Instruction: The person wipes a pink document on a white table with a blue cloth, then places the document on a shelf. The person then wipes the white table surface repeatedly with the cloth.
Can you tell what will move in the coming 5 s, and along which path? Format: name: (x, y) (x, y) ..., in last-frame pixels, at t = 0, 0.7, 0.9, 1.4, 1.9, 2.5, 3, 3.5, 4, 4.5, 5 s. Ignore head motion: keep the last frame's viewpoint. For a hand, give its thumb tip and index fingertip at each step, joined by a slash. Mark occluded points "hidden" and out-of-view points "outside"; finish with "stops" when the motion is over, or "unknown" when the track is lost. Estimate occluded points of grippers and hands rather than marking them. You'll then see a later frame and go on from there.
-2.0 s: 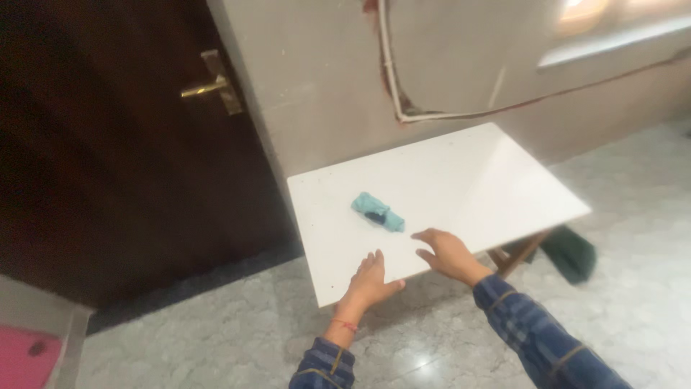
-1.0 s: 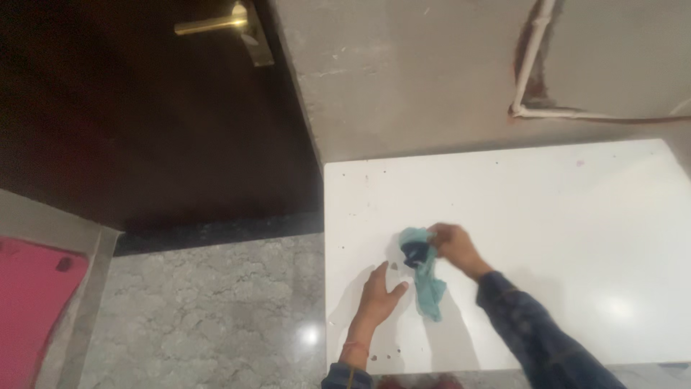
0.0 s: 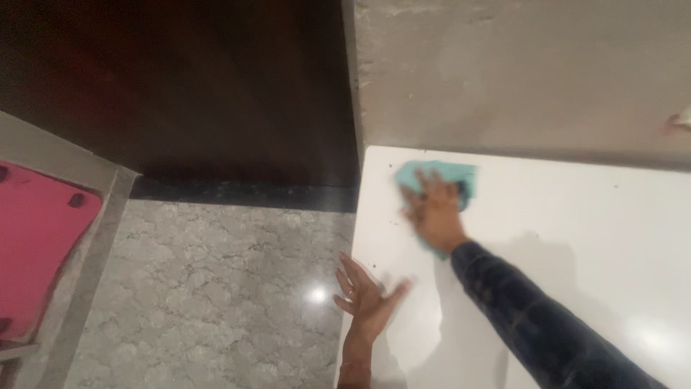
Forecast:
light blue cloth: (437, 192) (387, 187) (415, 185) (383, 233) (569, 243) (611, 283) (500, 194) outside (570, 234) outside outside
left hand: (408, 281)/(343, 256) (386, 265)/(344, 253) (383, 266)/(343, 254) (379, 258)/(340, 253) (368, 278)/(327, 259) (494, 258)/(442, 220) (477, 249)/(425, 222) (509, 263)/(448, 222) (535, 254)/(478, 210) (608, 272)/(546, 212) (688, 260)/(600, 218)
right hand: (403, 213)/(402, 188) (361, 217)/(352, 193) (389, 215)/(382, 191) (363, 272)/(356, 247) (520, 241)/(539, 215) (558, 302)/(567, 285) (457, 219)/(459, 199) outside (523, 267)/(522, 254) outside (659, 235)/(656, 213)

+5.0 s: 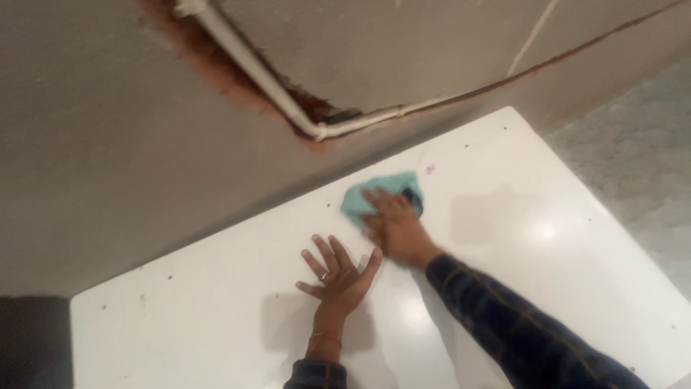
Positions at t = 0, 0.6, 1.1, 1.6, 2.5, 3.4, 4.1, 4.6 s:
light blue cloth: (384, 201) (517, 218) (510, 147) (651, 282) (630, 247) (516, 128) (419, 179) (395, 177)
left hand: (380, 251)/(331, 240) (392, 244)/(338, 226) (390, 241)/(341, 221) (387, 230)/(343, 218) (384, 223)/(344, 211) (381, 225)/(338, 216) (378, 222)/(336, 215) (376, 218)/(337, 214)
right hand: (367, 234)/(361, 215) (483, 235)/(489, 220) (480, 161)/(481, 137) (607, 294)/(614, 268) (598, 271)/(599, 243) (485, 141)/(488, 120) (400, 208)/(393, 188) (363, 198)/(366, 180)

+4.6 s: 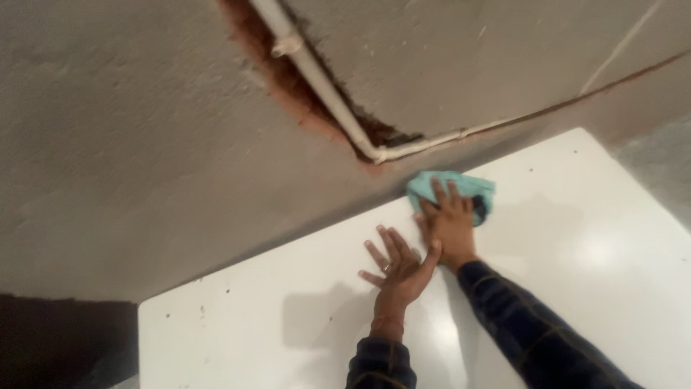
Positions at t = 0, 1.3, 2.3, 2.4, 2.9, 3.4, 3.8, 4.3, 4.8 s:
light blue cloth: (452, 199) (291, 323) (237, 351) (250, 361) (419, 345) outside (633, 383) (610, 367) outside
left hand: (440, 241)/(390, 231) (322, 363)/(264, 332) (269, 380)/(213, 357) outside/(225, 370) outside/(411, 327) (552, 388)/(494, 324) (557, 364)/(498, 311) (566, 364)/(499, 307) (578, 365)/(506, 307)
right hand: (417, 217)/(421, 198) (263, 376)/(252, 334) outside/(196, 375) outside/(213, 384) (375, 384)/(381, 336) (633, 376)/(640, 346) outside/(589, 357) outside/(572, 356) (672, 365)/(688, 340)

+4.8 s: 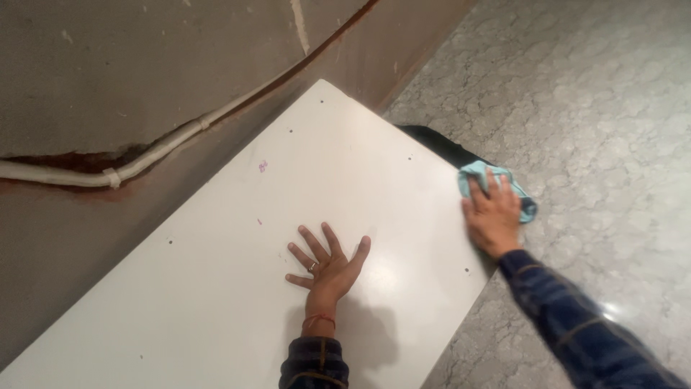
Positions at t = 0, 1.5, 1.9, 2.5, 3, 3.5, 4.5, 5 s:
light blue cloth: (494, 194) (362, 167) (365, 186) (351, 185) (369, 160) (337, 205) (336, 143) (366, 170)
left hand: (370, 241)/(324, 227) (350, 219)/(303, 218) (348, 216)/(303, 216) (340, 216)/(301, 219) (316, 211)/(275, 213) (313, 206)/(275, 213) (300, 206)/(266, 215) (301, 207)/(266, 216)
right hand: (463, 202)/(470, 177) (337, 196)/(332, 171) (383, 159)/(374, 158) (346, 224)/(348, 209) (320, 168)/(322, 131) (305, 223)/(285, 203) (297, 150)/(294, 128) (332, 178)/(325, 151)

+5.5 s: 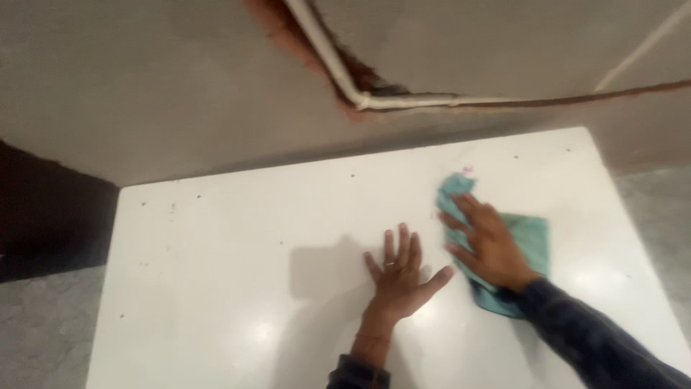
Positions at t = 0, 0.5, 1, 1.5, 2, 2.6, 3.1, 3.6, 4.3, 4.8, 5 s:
light blue cloth: (497, 251) (413, 230) (329, 320) (262, 287) (224, 306) (203, 372) outside (505, 372) outside (460, 321) (407, 371)
left hand: (451, 273)/(413, 235) (321, 293)/(287, 264) (210, 332)/(184, 312) (201, 309)/(180, 306) (169, 332)/(159, 329) (133, 355)/(161, 341) (230, 365)/(191, 350) outside/(398, 338) (340, 355)/(308, 319) (309, 340)/(279, 309) (306, 333)/(279, 303)
right hand: (450, 243)/(446, 210) (368, 222)/(379, 197) (291, 333)/(277, 298) (217, 296)/(213, 262) (181, 326)/(168, 293) outside/(152, 357) outside (459, 351)/(468, 312) outside/(318, 358) (413, 295)/(424, 265) (363, 355)/(368, 316)

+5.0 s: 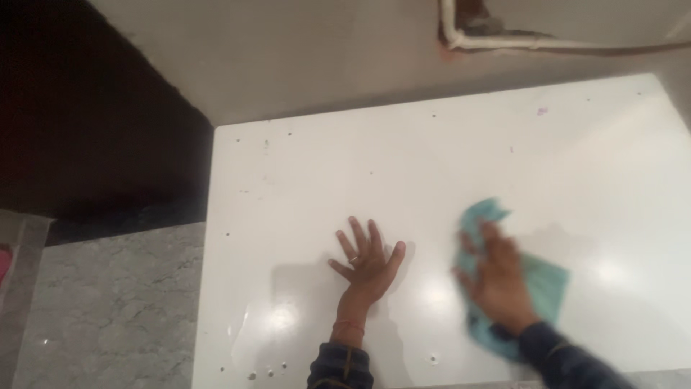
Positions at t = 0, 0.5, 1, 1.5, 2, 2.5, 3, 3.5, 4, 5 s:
light blue cloth: (507, 284) (374, 293) (343, 294) (319, 240) (312, 249) (290, 198) (291, 304) (298, 254) (299, 179) (353, 153)
left hand: (404, 245)/(369, 222) (357, 273)/(338, 247) (347, 279)/(304, 269) (321, 225)/(279, 217) (328, 239)/(277, 220) (294, 191)/(250, 184) (316, 312)/(264, 299) (320, 258)/(264, 241) (315, 181)/(272, 163) (383, 154)/(326, 130)
right hand: (458, 271)/(465, 234) (347, 318)/(348, 267) (325, 299)/(322, 259) (313, 240)/(321, 207) (298, 260)/(304, 216) (286, 185)/(298, 163) (291, 301)/(279, 268) (300, 247)/(289, 219) (302, 174)/(301, 153) (355, 149)/(344, 125)

